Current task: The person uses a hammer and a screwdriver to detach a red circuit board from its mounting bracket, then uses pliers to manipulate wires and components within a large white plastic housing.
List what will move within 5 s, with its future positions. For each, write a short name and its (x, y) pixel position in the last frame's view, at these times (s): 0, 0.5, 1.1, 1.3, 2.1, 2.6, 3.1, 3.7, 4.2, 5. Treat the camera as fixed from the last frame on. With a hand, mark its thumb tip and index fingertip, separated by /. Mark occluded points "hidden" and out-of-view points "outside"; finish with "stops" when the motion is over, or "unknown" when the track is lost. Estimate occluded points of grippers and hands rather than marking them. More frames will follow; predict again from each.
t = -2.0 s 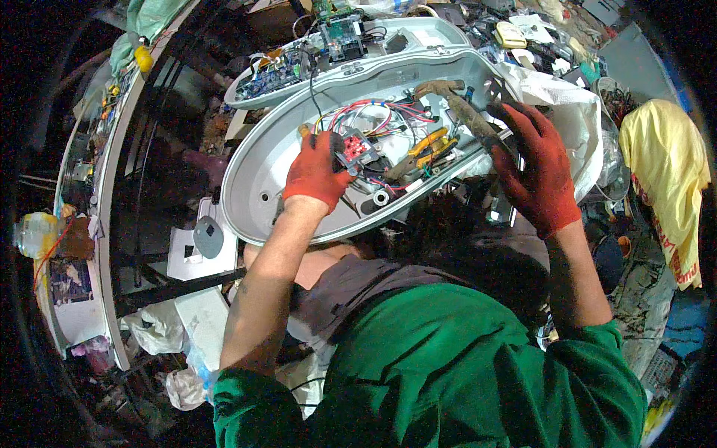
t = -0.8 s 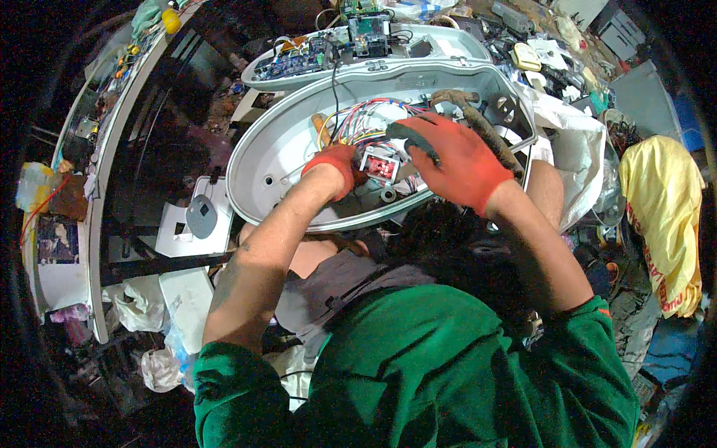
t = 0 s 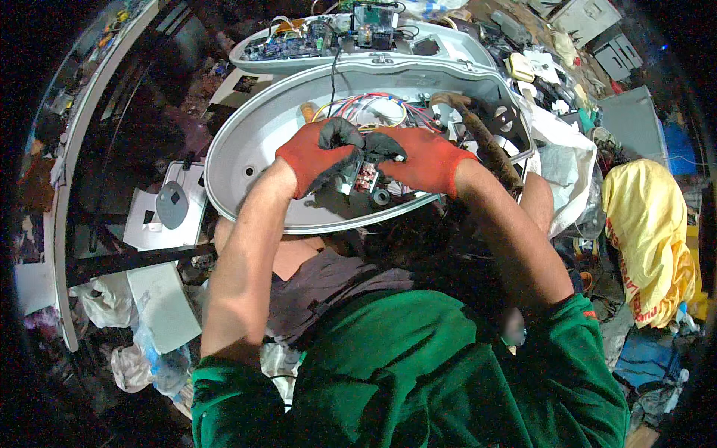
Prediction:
red circuit board in metal bracket: (364, 176) (383, 192) (381, 190) (382, 188) (373, 191) (371, 186) (375, 190) (372, 194) (375, 198) (379, 202)
wooden-handled screwdriver: (310, 118) (310, 118) (310, 118) (310, 118) (274, 120) (363, 98) (424, 148) (457, 107) (403, 151) (398, 140)
bundle of multicolored wires: (370, 112) (367, 119) (351, 131) (360, 126) stops
left hand: (351, 153)/(353, 146) (358, 179)/(367, 159) (285, 174)/(292, 155) (282, 153)/(285, 132) (245, 113)/(232, 105) (252, 114)/(241, 92) (285, 169)/(242, 131) (331, 177)/(273, 123) (336, 210)/(310, 165) (339, 205)/(326, 171)
right hand: (384, 167)/(371, 136) (400, 189)/(381, 164) (400, 186)/(388, 159) (402, 186)/(392, 159) (391, 192)/(383, 164) (392, 195)/(381, 162) (402, 189)/(390, 161) (403, 194)/(389, 164) stops

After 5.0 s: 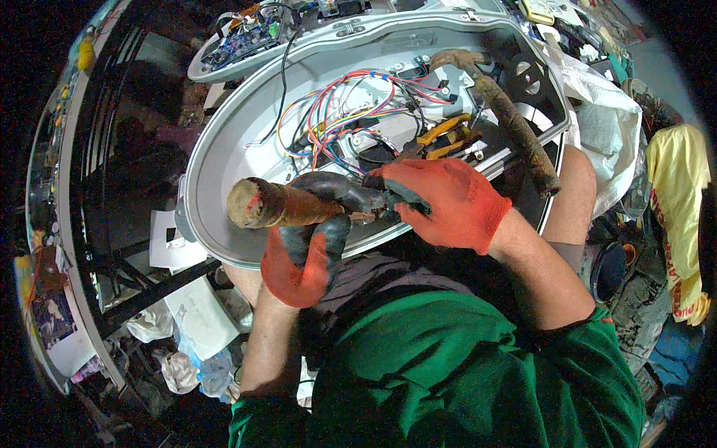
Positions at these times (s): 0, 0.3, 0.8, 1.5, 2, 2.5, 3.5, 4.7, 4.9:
red circuit board in metal bracket: (379, 208) (382, 205) (378, 197) hidden hidden hidden (334, 187) stops
wooden-handled screwdriver: (320, 208) (341, 217) (344, 228) (356, 210) (373, 204) (332, 193) (255, 175) (295, 149) (312, 165)
rusty claw hammer: (504, 111) (504, 111) (504, 111) (509, 119) (563, 144) (491, 273) hidden (528, 124) (548, 129)
left hand: (321, 235)/(299, 196) (343, 240)/(327, 197) (344, 249)/(335, 196) (376, 235)/(366, 185) (377, 239)/(360, 187) (378, 252)/(368, 196) (272, 181)/(269, 156) (305, 167)/(291, 157) (320, 182)/(295, 169)
right hand: (403, 207)/(381, 172) (403, 209)/(382, 170) (400, 215)/(386, 173) (483, 105)/(454, 70) (569, 305)/(587, 202) (529, 388)/(583, 320) unknown

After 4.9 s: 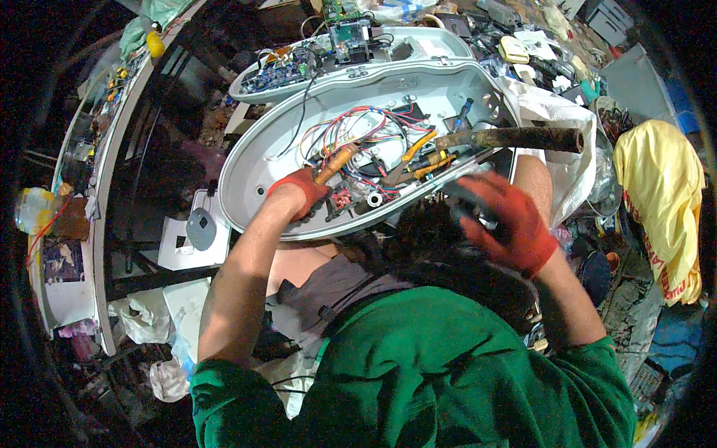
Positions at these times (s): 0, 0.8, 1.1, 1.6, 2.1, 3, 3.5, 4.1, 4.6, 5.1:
red circuit board in metal bracket: (341, 199) (320, 167) (356, 171) (381, 172) (379, 178) (378, 176) (371, 181) hidden hidden (359, 185)
wooden-handled screwdriver: (324, 177) (301, 150) (330, 154) (307, 112) (301, 138) (312, 133) (340, 140) (383, 146) (466, 133) (439, 145)
left hand: (329, 191)/(309, 182) (299, 156)/(294, 156) (329, 168)/(322, 158) (317, 143)/(322, 121) (325, 161)/(325, 148) (333, 159)/(342, 142) (349, 170)/(349, 160) (381, 171)/(373, 150) (387, 166)/(367, 146) (332, 194)/(339, 159)
right hand: (467, 223)/(463, 184) (444, 230)/(438, 195) (398, 174)/(378, 167) (401, 178)/(393, 149) (399, 185)/(389, 153) (397, 189)/(384, 155) (389, 185)/(382, 156) (387, 165)/(387, 114) (457, 148)/(470, 121) (439, 161)/(473, 93)

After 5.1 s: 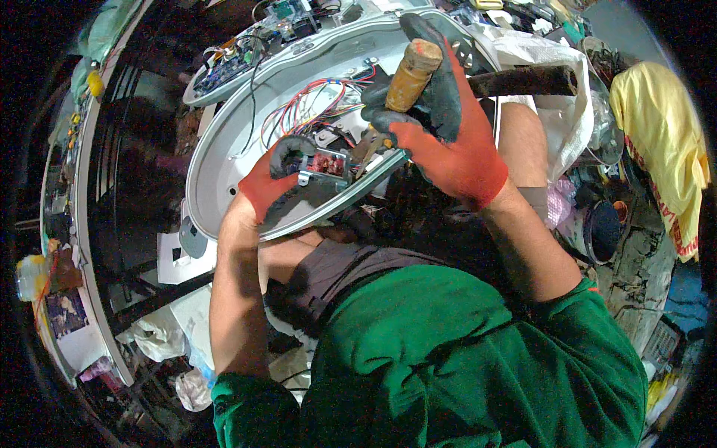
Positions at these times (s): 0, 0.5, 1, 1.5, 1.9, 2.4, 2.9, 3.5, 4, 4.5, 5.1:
red circuit board in metal bracket: (327, 166) (336, 167) (329, 170) (338, 174) (342, 172) (344, 166) (364, 135) (334, 127) (323, 120) (323, 129) (327, 136)
wooden-handled screwdriver: (394, 108) (380, 123) (339, 136) (332, 132) (339, 133) (352, 128) (373, 97) (331, 77) (324, 77) (314, 85) (285, 89)
left hand: (300, 181)/(302, 141) (322, 184)/(320, 142) (330, 185)/(333, 146) (342, 186)/(344, 163) (333, 176)/(335, 140) (345, 164)/(353, 133) (359, 133)/(371, 108) (332, 123)/(333, 105) (325, 118)/(330, 100) (322, 120)/(322, 108) (306, 120)/(309, 111)
right hand: (398, 128)/(426, 39) (383, 144)/(394, 76) (340, 162)/(340, 91) (334, 153)/(332, 81) (339, 154)/(340, 80) (353, 156)/(354, 79) (367, 114)/(378, 62) (326, 95)/(336, 48) (318, 90)/(330, 45) (306, 100)/(319, 51) (283, 105)/(286, 67)

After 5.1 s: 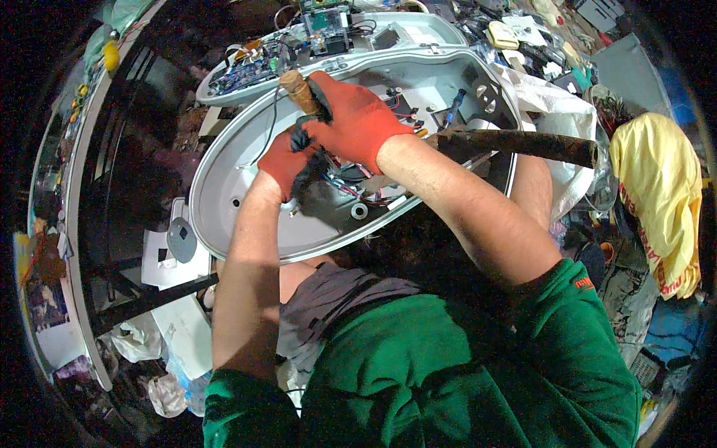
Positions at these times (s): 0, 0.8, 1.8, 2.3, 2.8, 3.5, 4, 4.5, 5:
red circuit board in metal bracket: (333, 163) (334, 178) (336, 173) (341, 169) (337, 173) (341, 190) stops
wooden-handled screwdriver: (311, 110) (316, 122) (342, 114) (342, 117) (336, 121) (335, 136) (346, 159) (360, 154) (355, 158)
rusty claw hammer: (505, 141) (505, 141) (505, 141) (505, 141) (505, 141) (505, 141) (492, 132) (504, 152) (436, 178)
left hand: (322, 143)/(326, 134) (326, 165)/(326, 145) (339, 152)/(339, 138) (335, 160)/(335, 139) (337, 163)/(332, 142) (349, 165)/(335, 151) (351, 174)/(344, 163) (361, 175)/(361, 157) (362, 179)/(364, 155)
right hand: (308, 127)/(316, 85) (314, 137)/(321, 98) (335, 129)/(352, 80) (337, 130)/(348, 88) (328, 138)/(339, 91) (356, 162)/(363, 103) (485, 127)/(508, 134) (494, 266)/(505, 198) (451, 254)/(477, 182)

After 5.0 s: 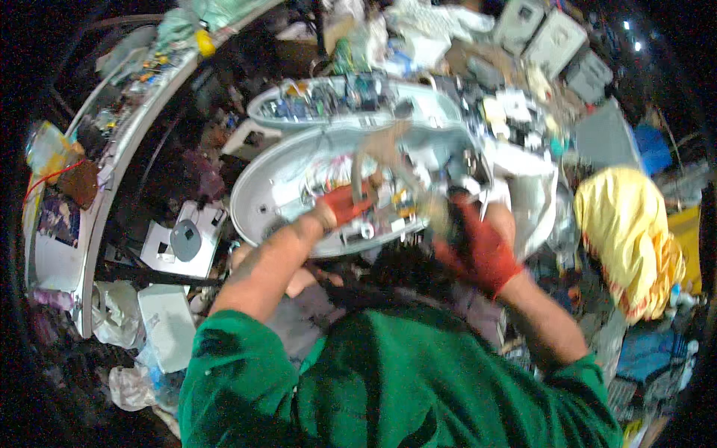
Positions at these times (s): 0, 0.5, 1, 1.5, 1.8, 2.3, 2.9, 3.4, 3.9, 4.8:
red circuit board in metal bracket: (372, 196) (372, 196) (372, 196) (372, 196) (372, 196) (364, 193) (408, 160) (422, 166) (414, 169) (426, 187)
wooden-handled screwdriver: (367, 194) (363, 196) (359, 199) (332, 164) (344, 169) (377, 169) (410, 224) (431, 245) (419, 239) (411, 247)
rusty claw hammer: (428, 204) (413, 221) (420, 218) (452, 185) (446, 179) (455, 192) stops
left hand: (370, 209)/(374, 193) (360, 208)/(356, 196) (358, 214)/(357, 197) (338, 180)/(336, 181) (348, 183)/(346, 178) (341, 188)/(345, 186) (320, 192)/(314, 162) (327, 193)/(321, 161) (327, 199)/(315, 169) (343, 208)/(354, 203)
right hand: (435, 247)/(453, 203) (430, 255)/(448, 209) (426, 235)/(446, 198) (466, 208)/(471, 183) (431, 183)/(439, 138) (385, 171)/(387, 151) (419, 251)/(416, 230) (437, 269)/(428, 224) (440, 278)/(429, 237) (438, 275)/(417, 241)

